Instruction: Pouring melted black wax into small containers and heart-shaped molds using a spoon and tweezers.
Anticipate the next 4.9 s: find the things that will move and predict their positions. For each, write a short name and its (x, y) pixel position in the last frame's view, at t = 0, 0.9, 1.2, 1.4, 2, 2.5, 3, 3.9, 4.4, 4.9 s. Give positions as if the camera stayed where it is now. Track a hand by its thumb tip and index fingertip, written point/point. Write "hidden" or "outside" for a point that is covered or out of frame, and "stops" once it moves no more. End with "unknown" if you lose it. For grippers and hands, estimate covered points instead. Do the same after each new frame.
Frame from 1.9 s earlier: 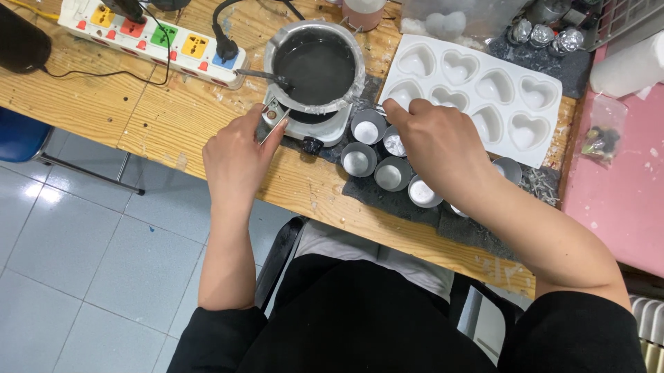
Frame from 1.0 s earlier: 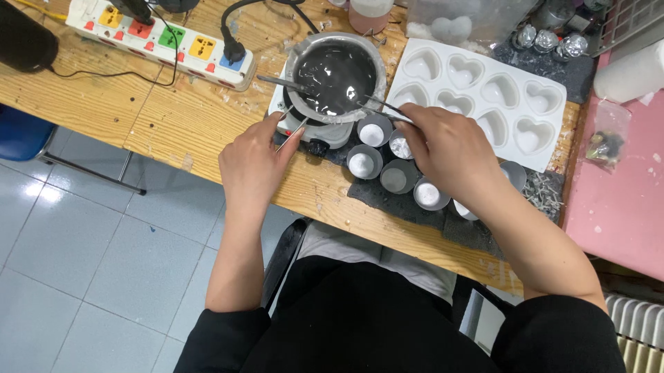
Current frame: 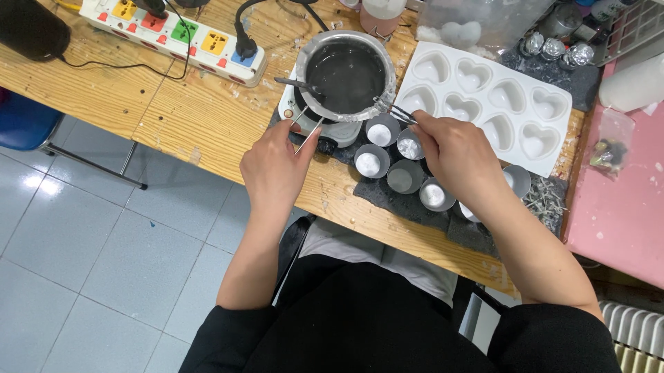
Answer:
metal melting pot with wire handle: (345, 77) (343, 79) (344, 82) (345, 84) (335, 85) (338, 80) (332, 79) (335, 81) (319, 84) (323, 79)
metal tweezers: (407, 116) (403, 82) (407, 74) (418, 63) (419, 94) (429, 106) (515, 142) (598, 204) (592, 208) (592, 208)
left hand: (318, 133)/(294, 136) (344, 175)/(339, 162) (361, 185)/(360, 174) (365, 186)/(369, 180) (348, 158)/(354, 176) (353, 155)/(360, 172) (356, 152)/(364, 166) (351, 158)/(358, 169) (352, 169)/(363, 171) (349, 167)/(367, 164)
right hand: (414, 131)/(413, 118) (398, 91)/(408, 82) (401, 86)/(414, 77) (411, 73)/(427, 63) (429, 104)/(438, 94) (439, 117)/(447, 108) (532, 160)/(535, 159) (589, 226)/(599, 230) (413, 171)/(423, 136) (340, 109)/(341, 102)

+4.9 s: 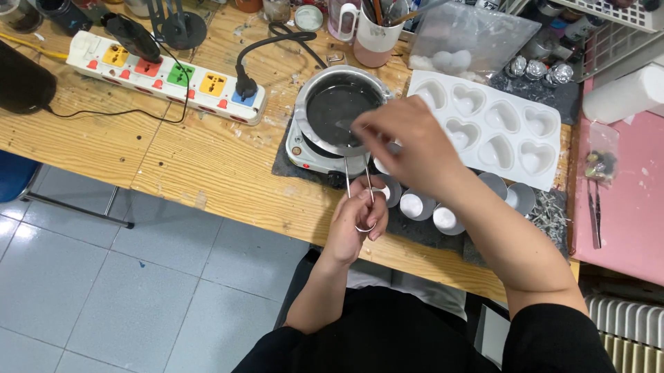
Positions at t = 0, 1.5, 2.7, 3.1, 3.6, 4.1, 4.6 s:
metal melting pot with wire handle: (341, 111) (354, 116) (353, 109) stops
metal spoon: (352, 127) (398, 105) (412, 95) (411, 100) (408, 108) (412, 109) (414, 113)
left hand: (364, 192)/(382, 188) (364, 194)/(383, 183) (343, 180)/(332, 176) (350, 174)/(337, 182) (355, 178)/(333, 181) (358, 177)/(332, 178) (353, 180)/(337, 185)
right hand: (358, 139)/(359, 132) (452, 93)/(438, 96) (458, 93)/(450, 97) (450, 100)/(445, 100) (444, 109)/(439, 107) (447, 113)/(442, 107) (448, 116)/(443, 111)

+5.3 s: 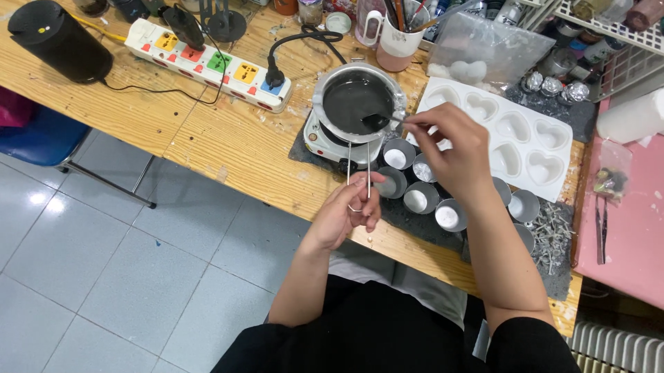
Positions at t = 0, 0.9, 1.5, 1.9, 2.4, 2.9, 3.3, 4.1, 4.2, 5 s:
metal spoon: (394, 119) (372, 83) (349, 84) (356, 69) (340, 81) (342, 95) (333, 93) (354, 58) (355, 58) (365, 59)
left hand: (360, 180)/(383, 183) (308, 168)/(332, 160) (311, 169)/(335, 166) (314, 172)/(338, 170) (316, 172)/(338, 170) (316, 171)/(338, 171) (332, 164)/(330, 156) (336, 169)/(321, 144) stops
right hand: (413, 124)/(411, 118) (372, 78)/(375, 74) (352, 74)/(354, 69) (360, 49)/(368, 49) (345, 65)/(349, 63) (353, 96)/(351, 89) (341, 88)/(342, 83) (375, 47)/(370, 54) (382, 43)/(374, 50) (395, 52)/(386, 55)

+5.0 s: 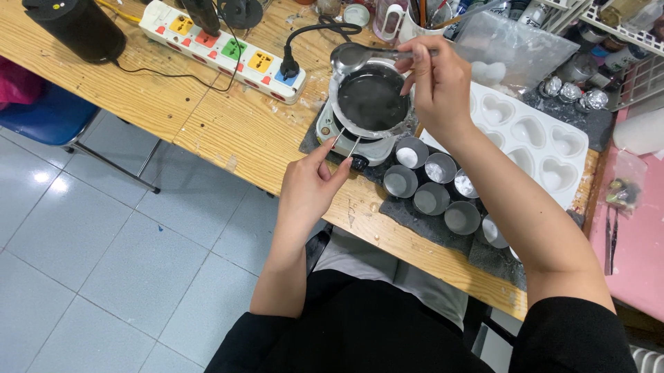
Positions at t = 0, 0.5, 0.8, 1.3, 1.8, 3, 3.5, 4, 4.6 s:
metal spoon: (384, 54) (391, 64) (384, 63) (384, 63) (391, 76) (392, 82) (388, 77) (382, 74) (384, 81)
right hand: (417, 48)/(406, 51) (432, 54)/(420, 57) (427, 55)/(415, 58) (429, 54)/(417, 55) (441, 65)/(428, 68) (442, 73)/(429, 80) (433, 70)/(419, 74) (430, 72)/(416, 74) (436, 78)/(423, 81)

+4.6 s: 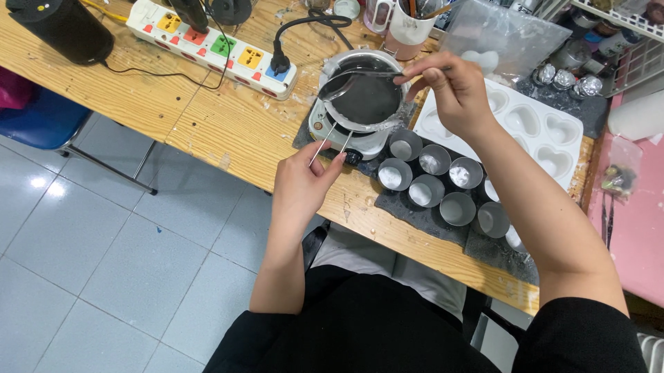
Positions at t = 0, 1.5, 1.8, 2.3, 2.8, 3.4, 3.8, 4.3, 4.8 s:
metal spoon: (373, 74) (356, 91) (353, 108) (354, 101) (358, 118) (375, 122) (381, 125) (397, 127) (414, 79)
left hand: (343, 158)/(330, 145) (345, 161)/(332, 147) (345, 161)/(331, 146) (344, 159)/(331, 146) (344, 158)/(330, 145) (347, 159)/(335, 146) (345, 157)/(333, 145) (337, 155)/(325, 140) (314, 144)/(303, 118)
right hand: (426, 69)/(413, 73) (380, 106)/(370, 101) (394, 138)/(370, 135) (393, 134)/(369, 128) (402, 142)/(373, 140) (426, 145)/(391, 141) (437, 151)/(401, 146) (451, 157)/(416, 148) (433, 91)/(429, 83)

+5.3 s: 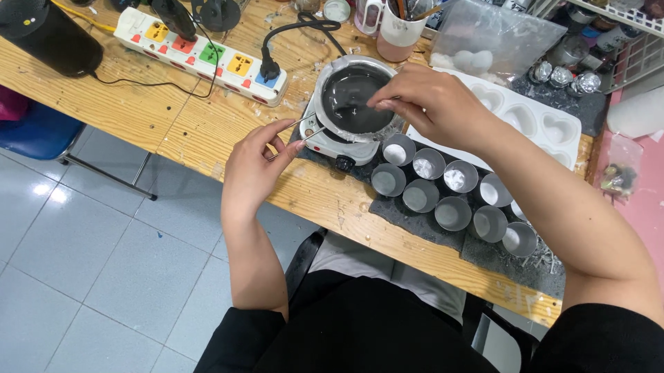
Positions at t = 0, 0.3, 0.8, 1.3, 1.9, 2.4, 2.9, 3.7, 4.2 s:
metal melting pot with wire handle: (359, 99) (360, 98) (357, 98) (359, 96) (354, 97) (358, 100) (373, 108) (535, 147) (550, 148)
metal spoon: (365, 106) (391, 83) (337, 92) (385, 128) (398, 96) (402, 87) (435, 102) (619, 170) (606, 178)
left hand: (304, 148)/(292, 121) (306, 151)/(296, 121) (304, 150)/(296, 123) (309, 151)/(296, 126) (339, 183)/(338, 167) (330, 156)/(365, 168) (356, 169)/(378, 187) (501, 212)/(506, 227) (521, 215)/(525, 229)
right hand: (386, 107)/(376, 103) (395, 77)/(398, 76) (353, 100)/(344, 94) (419, 129)/(400, 127) (429, 70)/(416, 82) (434, 94)/(425, 91) (468, 103)/(461, 99) outside outside/(646, 185)

